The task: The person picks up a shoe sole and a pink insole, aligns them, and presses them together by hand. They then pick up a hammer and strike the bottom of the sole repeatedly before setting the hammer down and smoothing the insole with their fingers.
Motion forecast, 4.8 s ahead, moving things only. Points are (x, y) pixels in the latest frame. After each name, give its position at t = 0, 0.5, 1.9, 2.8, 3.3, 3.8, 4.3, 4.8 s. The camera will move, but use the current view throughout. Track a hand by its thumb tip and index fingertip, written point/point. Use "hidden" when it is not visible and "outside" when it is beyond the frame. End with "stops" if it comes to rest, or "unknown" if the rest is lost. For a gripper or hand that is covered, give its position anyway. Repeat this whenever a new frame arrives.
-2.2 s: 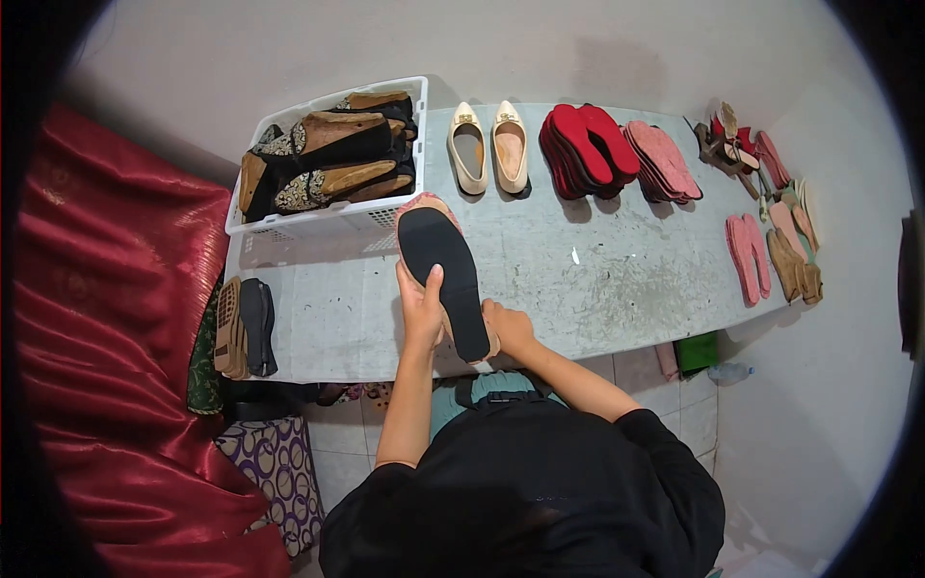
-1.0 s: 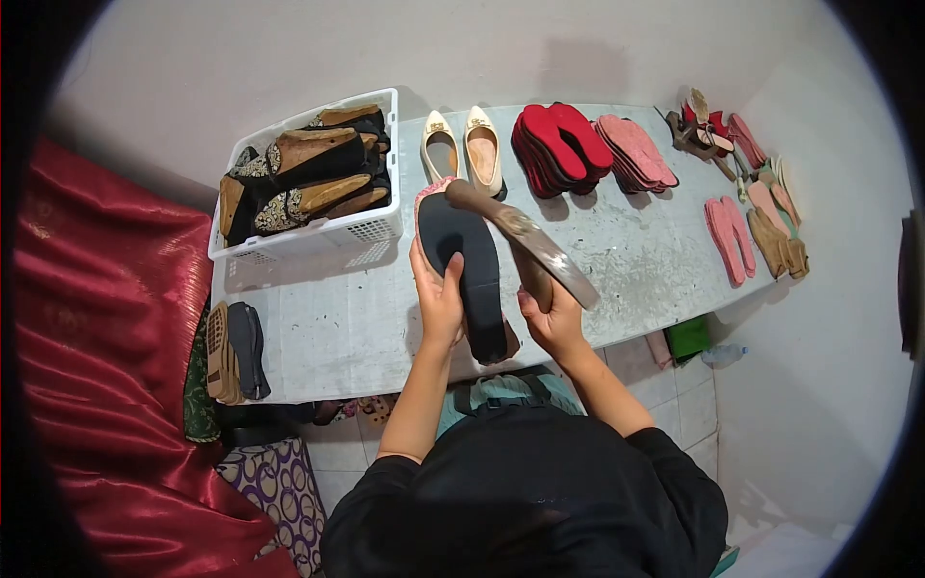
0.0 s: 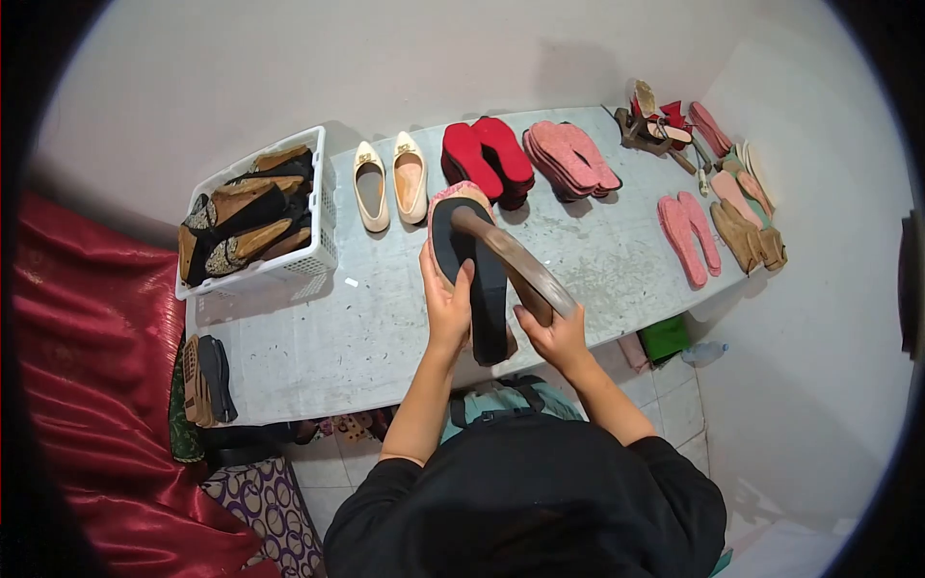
hammer with wooden handle: (529, 283) (584, 287) (605, 317) (525, 339) (473, 334) (432, 364) (430, 365) (364, 325)
pink insole with black sole attached: (473, 269) (544, 268) (514, 272) (383, 272) (336, 287) (296, 300) (271, 316) (306, 323)
left hand: (470, 257)/(439, 229) (544, 258)/(507, 234) (508, 268)/(459, 251) (369, 267)/(329, 259) unknown
right hand: (513, 309)/(524, 289) (585, 308)/(587, 291) (598, 336)/(600, 319) (541, 357)/(540, 338) (474, 355)/(475, 344) (432, 380)/(428, 364) (426, 386)/(425, 378) (367, 351)/(359, 332)

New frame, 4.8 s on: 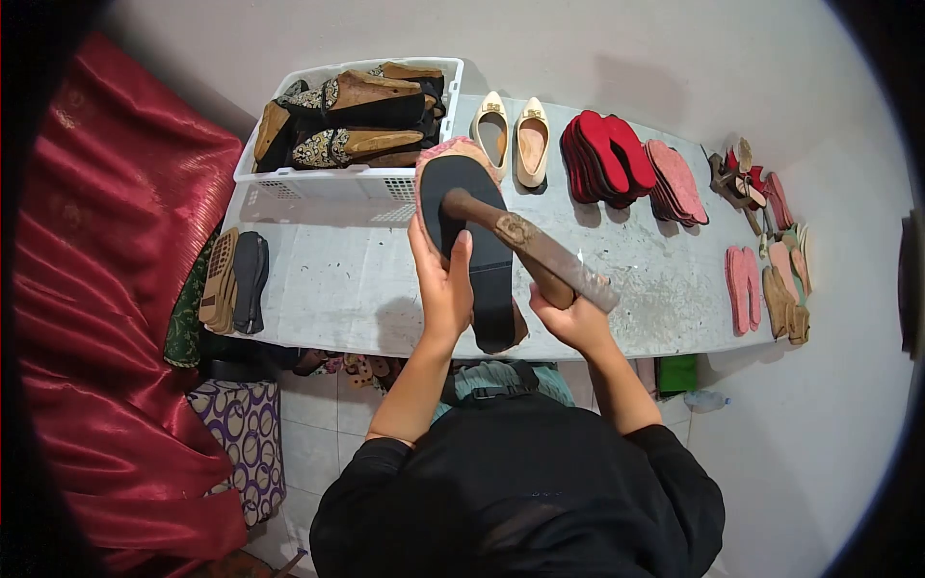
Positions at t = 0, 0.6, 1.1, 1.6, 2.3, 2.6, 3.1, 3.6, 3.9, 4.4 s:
hammer with wooden handle: (543, 266) (551, 243) (553, 290) (543, 334) (549, 257) (518, 271) (533, 239) (534, 311) (553, 340) (570, 274)
pink insole with black sole attached: (474, 243) (467, 240) (442, 221) (419, 196) (465, 223) (469, 221) (462, 225) (425, 206) (429, 197) (421, 220)
left hand: (464, 231)/(432, 201) (461, 231)/(430, 200) (429, 209)/(400, 185) (401, 185)/(375, 165) (453, 214)/(424, 189) (465, 221)/(428, 187) (448, 213)/(418, 189) (412, 201)/(376, 180) (412, 186)/(381, 165) (399, 208)/(365, 194)
right hand: (535, 294)/(536, 272) (525, 269)/(532, 253) (534, 310)/(541, 297) (539, 343)/(546, 331) (544, 284)/(552, 269) (516, 287)/(530, 267) (520, 260)/(531, 242) (530, 329)/(542, 309) (544, 346)/(552, 332) (568, 296)/(587, 289)

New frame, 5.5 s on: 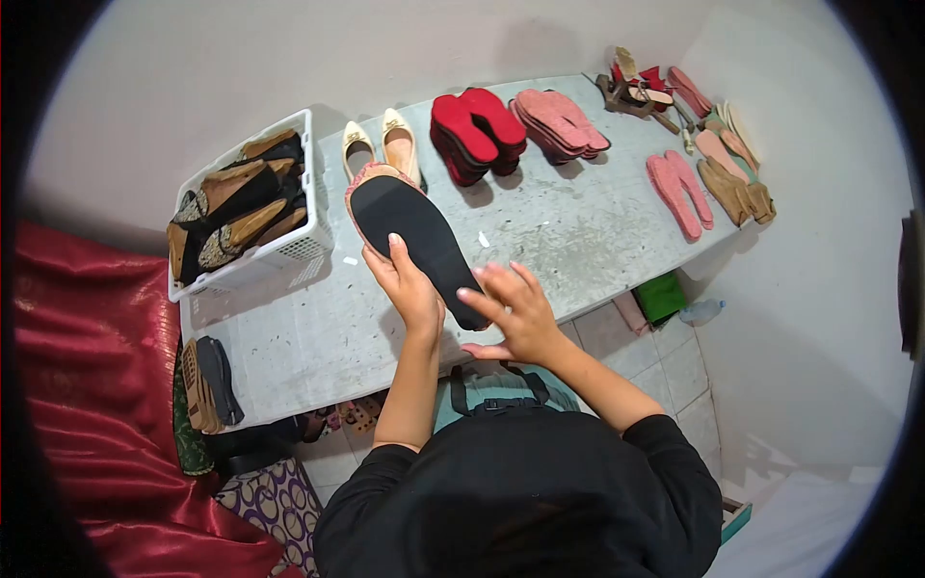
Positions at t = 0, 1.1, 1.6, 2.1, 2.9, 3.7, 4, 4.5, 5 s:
pink insole with black sole attached: (419, 246) (595, 222) (581, 187) (572, 125) (558, 145) (565, 105) (569, 116) stops
pink insole with tan underside: (672, 195) (672, 195) (672, 195) (672, 195) (672, 195) (665, 185) (655, 197) (629, 179) (533, 255)
left hand: (390, 236)/(383, 221) (590, 190)/(588, 185) (596, 148)/(581, 140) (579, 99)/(569, 98) (558, 107)/(546, 103) (620, 104)/(613, 90) (661, 183)/(652, 171) (644, 200)/(636, 194) (544, 328)/(531, 327)
right hand: (475, 329)/(467, 291) (666, 252)/(662, 234) (637, 216)/(630, 212) (612, 131)/(611, 133) (598, 131)/(598, 129) (671, 176)/(682, 159) (674, 212)/(686, 195) (660, 182)/(648, 183) (573, 258)/(555, 256)

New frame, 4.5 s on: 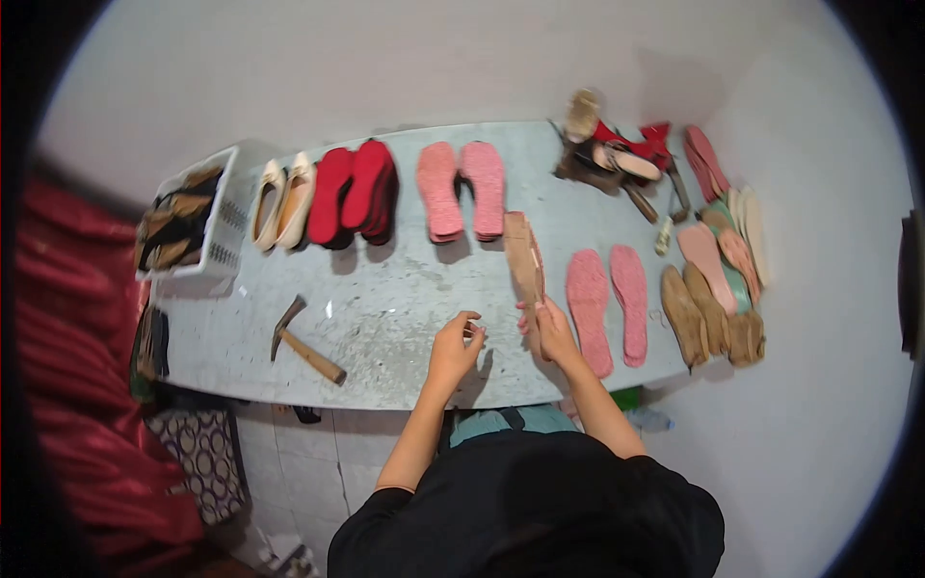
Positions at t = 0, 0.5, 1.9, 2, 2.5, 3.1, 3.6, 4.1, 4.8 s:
pink insole with tan underside: (526, 279) (346, 344) (208, 337) (207, 340) (199, 359) (213, 383) (212, 382) (195, 364) (195, 372)
black rubber shoe sole: (158, 342) (158, 342) (154, 334) (159, 332) (154, 339) (159, 334) (147, 330) (141, 369) (171, 387)
left hand: (483, 329)/(478, 317) (308, 419)/(302, 413) (155, 354)/(146, 346) (161, 354)/(153, 345) (149, 354)/(144, 345) (156, 353)/(153, 346) (141, 348)/(139, 341) (133, 396)/(134, 378) (157, 414)/(149, 396)
right hand: (534, 306)/(521, 300) (326, 379)/(324, 366) (173, 352)/(177, 357) (171, 355)/(174, 360) (163, 374)/(166, 375) (176, 400)/(179, 399) (175, 400)/(178, 399) (164, 386)/(162, 383) (168, 407)/(167, 392)

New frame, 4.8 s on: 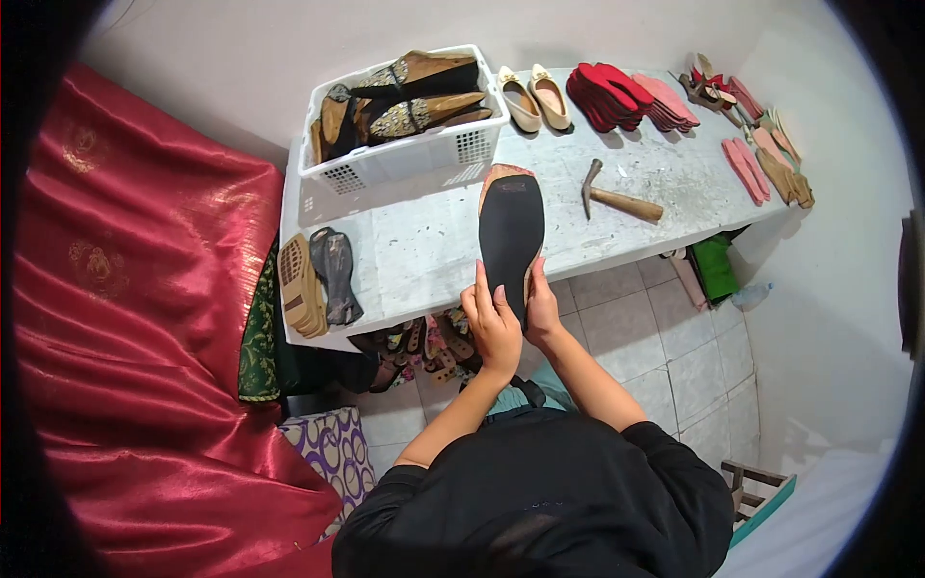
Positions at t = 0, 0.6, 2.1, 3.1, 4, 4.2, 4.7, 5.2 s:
hammer with wooden handle: (617, 201) (617, 201) (640, 148) (596, 150) (602, 154) (597, 152) (594, 161) (610, 166)
pink insole with tan underside: (506, 240) (620, 231) (556, 154) (551, 146) (547, 150) (546, 148) (551, 146) (539, 144)
black rubber shoe sole: (510, 244) (629, 228) (562, 151) (558, 144) (555, 146) (553, 144) (559, 144) (547, 141)
left hand: (500, 287)/(478, 261) (610, 241)/(594, 230) (550, 143)/(543, 141) (543, 132)/(533, 129) (537, 131)/(532, 132) (536, 132)/(528, 129) (545, 132)/(536, 133) (532, 130)/(518, 125)
right hand: (542, 256)/(505, 252) (638, 237)/(621, 234) (639, 157)/(638, 164) (599, 151)/(607, 142) (592, 157)/(601, 145) (598, 155)/(605, 144) (598, 165)/(600, 150) (617, 174)/(615, 155)

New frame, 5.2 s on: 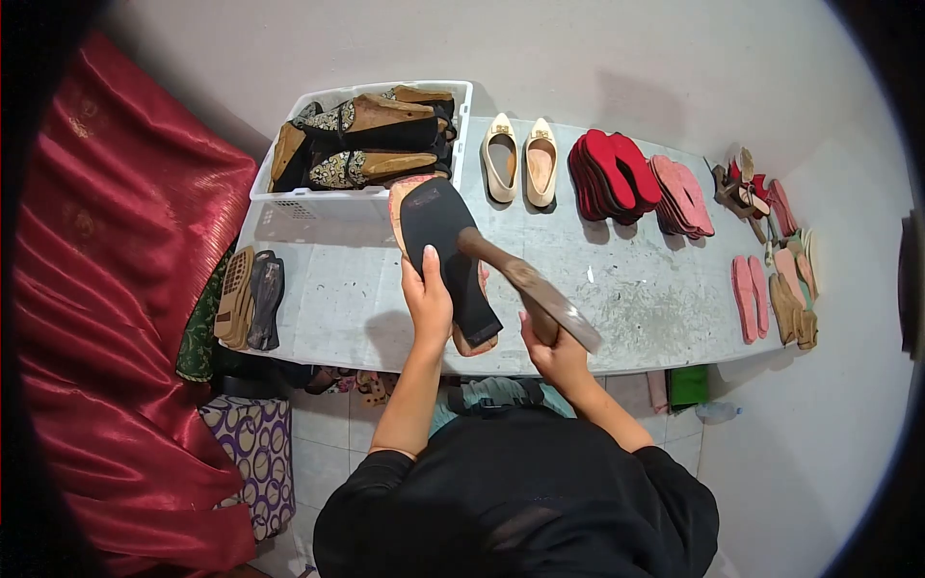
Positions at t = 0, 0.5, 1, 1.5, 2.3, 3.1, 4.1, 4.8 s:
hammer with wooden handle: (536, 298) (577, 309) (627, 331) (636, 343) (663, 298) (650, 350) (635, 357) (617, 291)
pink insole with tan underside: (438, 262) (483, 253) (545, 240) (558, 253) (598, 283) (569, 284) (535, 295) (563, 304)
black rubber shoe sole: (449, 259) (490, 244) (555, 231) (565, 242) (607, 277) (575, 276) (539, 285) (571, 297)
left hand: (428, 245)/(425, 229) (464, 234)/(459, 226) (534, 219)/(519, 204) (552, 234)/(544, 222) (594, 268)/(585, 254) (561, 270)/(552, 254) (512, 279)/(500, 265) (554, 293)/(540, 275)
right hand: (525, 323)/(528, 301) (583, 321)/(586, 305) (629, 344)/(633, 333) (648, 356)/(651, 344) (653, 315)/(661, 301) (647, 356)/(653, 348) (630, 374)/(635, 355) (611, 314)/(618, 294)

